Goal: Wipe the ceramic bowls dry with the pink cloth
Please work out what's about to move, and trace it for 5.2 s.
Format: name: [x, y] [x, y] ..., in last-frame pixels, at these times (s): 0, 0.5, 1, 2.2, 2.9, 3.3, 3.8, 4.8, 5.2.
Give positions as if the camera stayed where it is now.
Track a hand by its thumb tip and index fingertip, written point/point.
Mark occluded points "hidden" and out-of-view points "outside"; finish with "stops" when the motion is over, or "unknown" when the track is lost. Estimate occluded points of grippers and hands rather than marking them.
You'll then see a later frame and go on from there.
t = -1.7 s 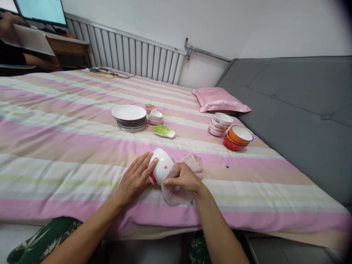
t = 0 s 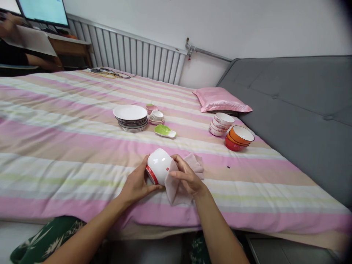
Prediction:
left hand: [162, 186]/[151, 154] [162, 184]/[152, 154] [162, 185]/[151, 153] [150, 172]/[155, 156] [158, 183]/[148, 151] [160, 182]/[149, 152] [155, 177]/[151, 152] [149, 171]/[156, 156] [149, 172]/[152, 153]
right hand: [171, 174]/[170, 162] [170, 170]/[167, 170] [172, 176]/[168, 174] [167, 180]/[170, 184] [167, 173]/[170, 177] [167, 177]/[171, 179] [166, 178]/[170, 179] [166, 174]/[163, 164] [171, 174]/[167, 160]

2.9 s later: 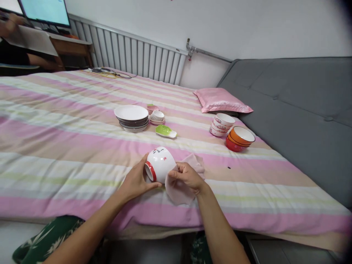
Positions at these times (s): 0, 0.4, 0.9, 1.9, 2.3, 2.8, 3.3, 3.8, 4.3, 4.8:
pink cloth: [183, 182] [183, 182] [183, 182] [185, 182] [184, 182] [193, 171] [192, 175] stops
left hand: [160, 183]/[150, 151] [161, 182]/[150, 152] [156, 177]/[153, 152] [151, 171]/[157, 156] [150, 172]/[153, 153] [163, 183]/[154, 153] [161, 179]/[151, 153] [162, 178]/[153, 153] [165, 182]/[154, 154] [165, 181]/[152, 154]
right hand: [169, 173]/[171, 177] [169, 177]/[172, 179] [168, 178]/[172, 179] [168, 174]/[165, 164] [172, 174]/[169, 160] [174, 157]/[170, 156] [165, 166]/[168, 150] [166, 166]/[167, 151] [175, 159]/[170, 149] [180, 157]/[175, 151]

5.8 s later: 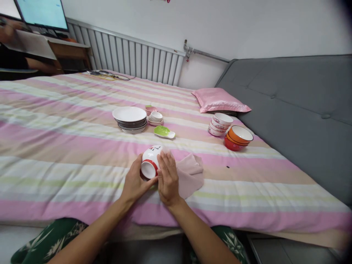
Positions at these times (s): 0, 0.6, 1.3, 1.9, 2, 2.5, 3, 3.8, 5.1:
white ceramic bowl with red foot: [152, 160] [155, 165] [159, 169] [161, 167] [161, 167] [159, 165] [156, 162] stops
pink cloth: [186, 174] [181, 168] [191, 173] [191, 174] [191, 174] [190, 174] [187, 174] [182, 173] [185, 172]
left hand: [157, 174]/[144, 153] [151, 177]/[151, 158] [164, 184]/[157, 158] [163, 183]/[153, 157] [163, 183]/[152, 157] [162, 180]/[148, 156] [158, 174]/[143, 154] [153, 175]/[144, 156] [155, 178]/[148, 156]
right hand: [159, 171]/[158, 155] [147, 177]/[140, 163] [162, 163]/[155, 155] [174, 157]/[171, 150] [175, 157]/[172, 151] [176, 158]/[171, 155] [161, 166]/[173, 151] [151, 177]/[145, 161] [161, 167]/[166, 149]

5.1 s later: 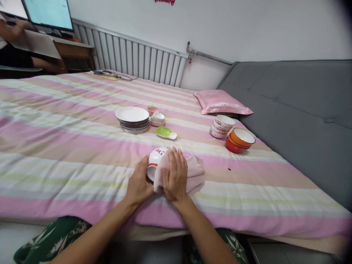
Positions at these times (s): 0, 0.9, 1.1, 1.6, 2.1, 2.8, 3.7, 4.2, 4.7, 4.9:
white ceramic bowl with red foot: [157, 162] [159, 166] [159, 167] [160, 168] [158, 170] [162, 173] [164, 171] [151, 165] [152, 162] [152, 160]
pink cloth: [188, 173] [190, 174] [191, 174] [192, 174] [190, 176] [182, 179] [186, 177] [181, 178] stops
left hand: [157, 178]/[151, 156] [156, 182]/[155, 158] [155, 183]/[158, 160] [160, 185]/[161, 161] [152, 171]/[156, 155] [163, 177]/[163, 174] [163, 178]/[167, 177] [144, 158]/[150, 155] [150, 164]/[155, 158] [151, 168]/[156, 162]
right hand: [164, 167]/[169, 150] [167, 167]/[162, 154] [166, 167]/[161, 155] [167, 166]/[160, 155] [166, 168]/[158, 159] [177, 157]/[169, 151] [180, 156]/[174, 152] [171, 162]/[167, 154] [160, 172]/[161, 157] [155, 175]/[152, 160]

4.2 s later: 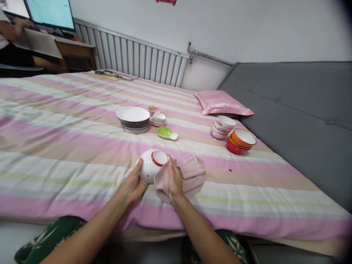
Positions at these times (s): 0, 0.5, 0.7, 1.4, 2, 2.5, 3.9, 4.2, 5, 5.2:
white ceramic bowl with red foot: [152, 166] [153, 162] [154, 160] [161, 167] [167, 172] [166, 167] [156, 161] stops
left hand: [145, 158]/[151, 155] [151, 165]/[157, 158] [152, 168]/[158, 162] [166, 186]/[172, 181] [173, 194]/[178, 192] [168, 181]/[174, 179] [155, 167]/[159, 163] stops
right hand: [172, 162]/[168, 155] [161, 173]/[162, 157] [156, 176]/[154, 160] [162, 167]/[157, 157] [178, 155]/[170, 152] [184, 156]/[177, 150] [172, 163]/[166, 156] [170, 164]/[168, 156] [168, 164]/[166, 152] [172, 162]/[166, 154]

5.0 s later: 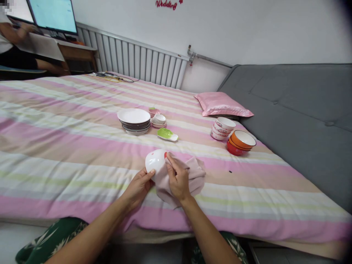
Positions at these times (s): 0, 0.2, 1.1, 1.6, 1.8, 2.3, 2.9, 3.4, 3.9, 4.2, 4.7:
white ceramic bowl with red foot: [156, 163] [156, 163] [159, 165] [160, 166] [160, 166] [163, 167] [166, 168] [165, 168] [162, 167] [160, 166] [158, 165]
left hand: [156, 169]/[160, 163] [156, 168]/[160, 165] [156, 167]/[160, 160] [157, 168]/[162, 163] [158, 168]/[163, 163] [161, 174]/[166, 167] [163, 178]/[168, 174] [163, 176]/[167, 172] [161, 172]/[166, 166] [157, 169]/[161, 161] [155, 166]/[159, 160]
right hand: [169, 165]/[166, 153] [172, 163]/[167, 155] [176, 163]/[170, 156] [180, 160]/[178, 153] [179, 163]/[178, 157] [181, 158]/[177, 157] [182, 158]/[176, 161] [182, 158]/[176, 156] [183, 163]/[179, 154] [179, 166]/[177, 155] [174, 165]/[175, 156]

